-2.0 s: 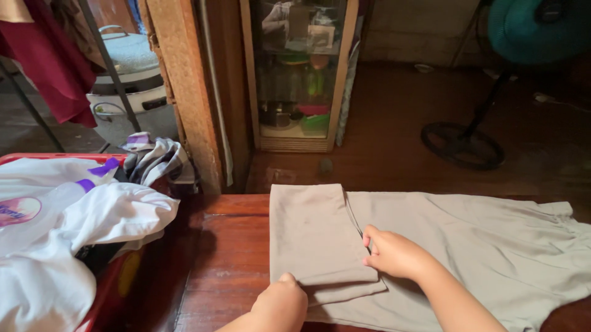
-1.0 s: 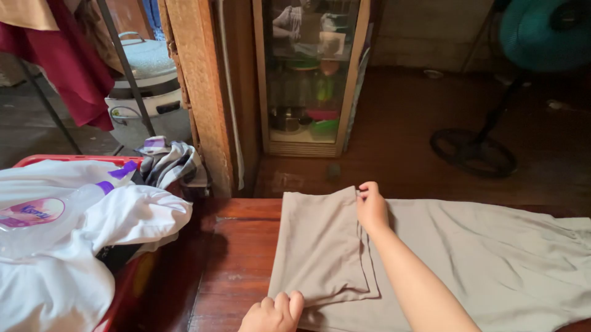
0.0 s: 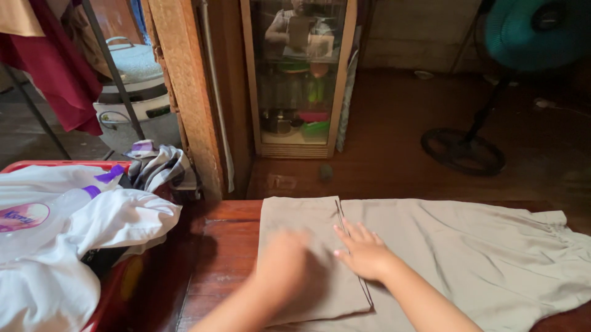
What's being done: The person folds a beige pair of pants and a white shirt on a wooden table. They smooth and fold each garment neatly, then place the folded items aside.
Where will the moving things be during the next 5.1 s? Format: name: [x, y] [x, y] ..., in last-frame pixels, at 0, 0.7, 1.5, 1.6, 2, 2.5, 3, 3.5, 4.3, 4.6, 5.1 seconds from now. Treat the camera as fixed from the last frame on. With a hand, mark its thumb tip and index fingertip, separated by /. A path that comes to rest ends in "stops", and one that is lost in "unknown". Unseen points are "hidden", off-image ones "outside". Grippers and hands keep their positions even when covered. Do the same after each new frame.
beige pants: [411, 258] [389, 256] [404, 249] [405, 248] [397, 267] [401, 268] [386, 252] [328, 260] [373, 264] [354, 263] [365, 269]
left hand: [306, 264]/[306, 256] [250, 245]/[250, 209] [339, 213]/[324, 171] [345, 224]/[339, 191] [328, 279]/[328, 242] [302, 248]/[306, 242] [281, 262]/[290, 247] [228, 254]/[243, 204] [338, 260]/[333, 221] [304, 269]/[304, 212] [304, 232]/[309, 203]
right hand: [338, 246]/[337, 224] [306, 238]/[312, 216] [374, 204]/[337, 216] [377, 202]/[340, 215] [362, 252]/[353, 234] [367, 255]/[362, 218] [347, 270]/[341, 235] [338, 249]/[328, 229] [359, 226]/[362, 222] [351, 244]/[350, 221] [365, 242]/[365, 221]

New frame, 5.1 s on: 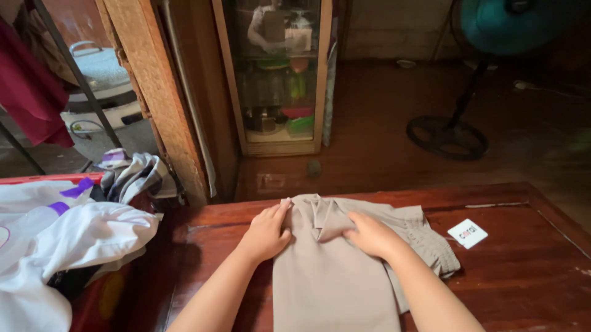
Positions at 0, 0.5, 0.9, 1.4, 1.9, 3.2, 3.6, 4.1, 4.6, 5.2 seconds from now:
beige pants: [349, 266] [341, 269] [305, 267] [317, 272] [308, 274] [308, 276] [309, 273] [296, 264] [295, 270] [300, 256]
left hand: [287, 232]/[291, 203] [282, 233]/[287, 204] [245, 266]/[235, 232] [271, 263]/[263, 248] [271, 270]/[265, 249] [239, 283]/[251, 257] [260, 290]/[266, 279] outside/[326, 331] [223, 208]/[251, 220] [246, 237]/[219, 210]
right hand: [348, 238]/[348, 217] [335, 222]/[332, 218] [350, 284]/[349, 261] [348, 238]/[335, 230] [349, 277]/[344, 255] [367, 268]/[356, 252] [333, 273]/[315, 248] [324, 317]/[294, 293] [361, 230]/[331, 236] [365, 215]/[358, 216]

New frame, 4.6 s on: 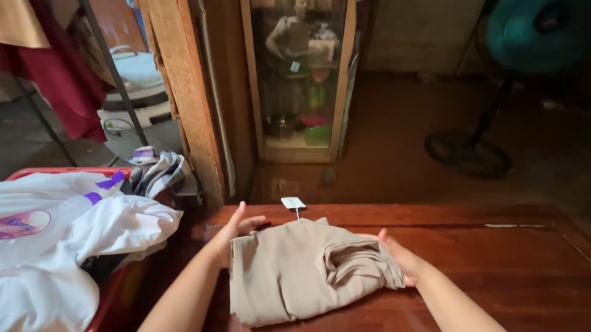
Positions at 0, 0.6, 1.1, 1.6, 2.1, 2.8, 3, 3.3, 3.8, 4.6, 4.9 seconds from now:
beige pants: [309, 270] [315, 257] [318, 252] [327, 239] [323, 234] [335, 292] [337, 292] [335, 275] stops
left hand: [244, 205]/[269, 220] [263, 235]/[239, 207] [272, 255]/[241, 219] [265, 274]/[280, 248] [264, 300]/[278, 254] [277, 251]/[270, 232] [282, 257]/[279, 236] [294, 319]/[313, 294] outside outside outside
right hand: [378, 235]/[346, 239] [382, 221]/[374, 222] [383, 264]/[390, 216] [385, 266]/[376, 216] [372, 268]/[371, 256] [378, 261]/[373, 246] [363, 267]/[355, 246] [350, 325]/[320, 279] [343, 264]/[322, 257] [341, 290]/[321, 260] [340, 290]/[322, 259]

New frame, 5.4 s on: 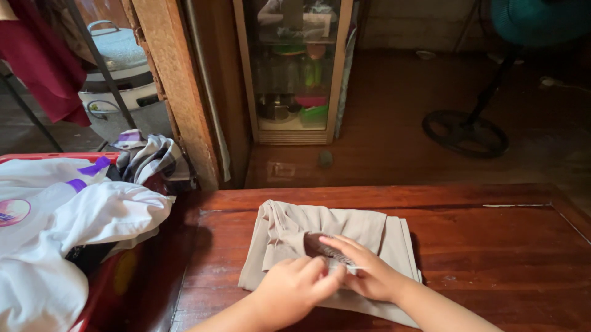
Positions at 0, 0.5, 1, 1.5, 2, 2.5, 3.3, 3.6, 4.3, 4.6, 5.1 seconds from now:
beige pants: [331, 254] [331, 252] [330, 254] [328, 259] [329, 259] [284, 246] [288, 228] [310, 224] [319, 224] [313, 223] [319, 242]
left hand: [326, 278]/[340, 268] [326, 274]/[327, 268] [279, 295]/[298, 265] [283, 227]/[278, 206] [286, 246]/[274, 233] [240, 225]/[239, 213] [277, 202]/[266, 167] [291, 212]/[312, 194] [339, 245]/[325, 205] [308, 209]/[307, 194] [300, 218]/[279, 210]
right hand: [338, 273]/[323, 241] [353, 266]/[322, 239] [334, 300]/[314, 265] [334, 277]/[318, 251] [330, 297]/[329, 239] [326, 267]/[312, 239] [340, 189]/[305, 203] [323, 196]/[310, 202] [330, 201]/[329, 179] [309, 218]/[313, 199] [324, 218]/[327, 199]

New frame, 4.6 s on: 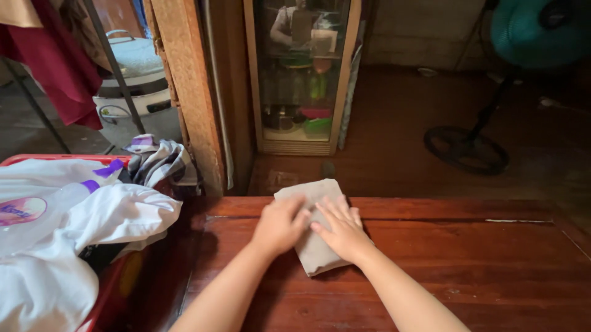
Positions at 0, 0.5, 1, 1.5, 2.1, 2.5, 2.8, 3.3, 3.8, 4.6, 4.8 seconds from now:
beige pants: [316, 229] [321, 248] [317, 250] [313, 244] [314, 244] [311, 245] [321, 244] [327, 227] [324, 229] [349, 235] [403, 225]
left hand: [311, 215]/[310, 201] [302, 224]/[281, 216] [305, 202]/[299, 199] [285, 197]/[278, 207] [321, 227]/[315, 210] [287, 210]/[269, 203] [294, 218]/[274, 229] [301, 205]/[288, 200] [280, 193]/[275, 196] [348, 242]/[350, 218] [401, 226]/[394, 206]
right hand: [312, 224]/[316, 206] [326, 225]/[329, 206] [325, 216]/[328, 213] [320, 218]/[316, 203] [320, 233]/[315, 215] [311, 235]/[320, 211] [336, 218]/[357, 205] [344, 198]/[364, 191] [360, 196]/[365, 198] [364, 215]/[367, 219] [418, 219]/[422, 209]

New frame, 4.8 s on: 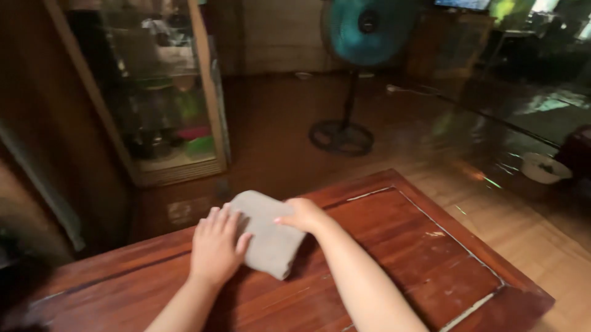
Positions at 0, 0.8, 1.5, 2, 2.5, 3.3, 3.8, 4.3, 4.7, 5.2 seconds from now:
beige pants: [265, 232] [394, 194] hidden hidden hidden hidden [370, 206] stops
white shirt: outside outside outside outside outside outside [198, 287] [229, 289] [230, 281] [232, 264]
left hand: [253, 237]/[243, 219] [382, 230]/[371, 212] [193, 257]/[191, 252] outside outside [74, 289]/[44, 228] [184, 319]/[152, 298] [155, 301]/[157, 300] [126, 284]/[121, 285] [146, 264]/[116, 272]
right hand: [275, 222]/[282, 210] [362, 202]/[364, 194] [202, 267]/[192, 261] outside [1, 117]/outside [117, 93]/[132, 88] [253, 280]/[265, 290] [265, 253]/[280, 238] [244, 254]/[246, 230] [241, 230]/[269, 214]

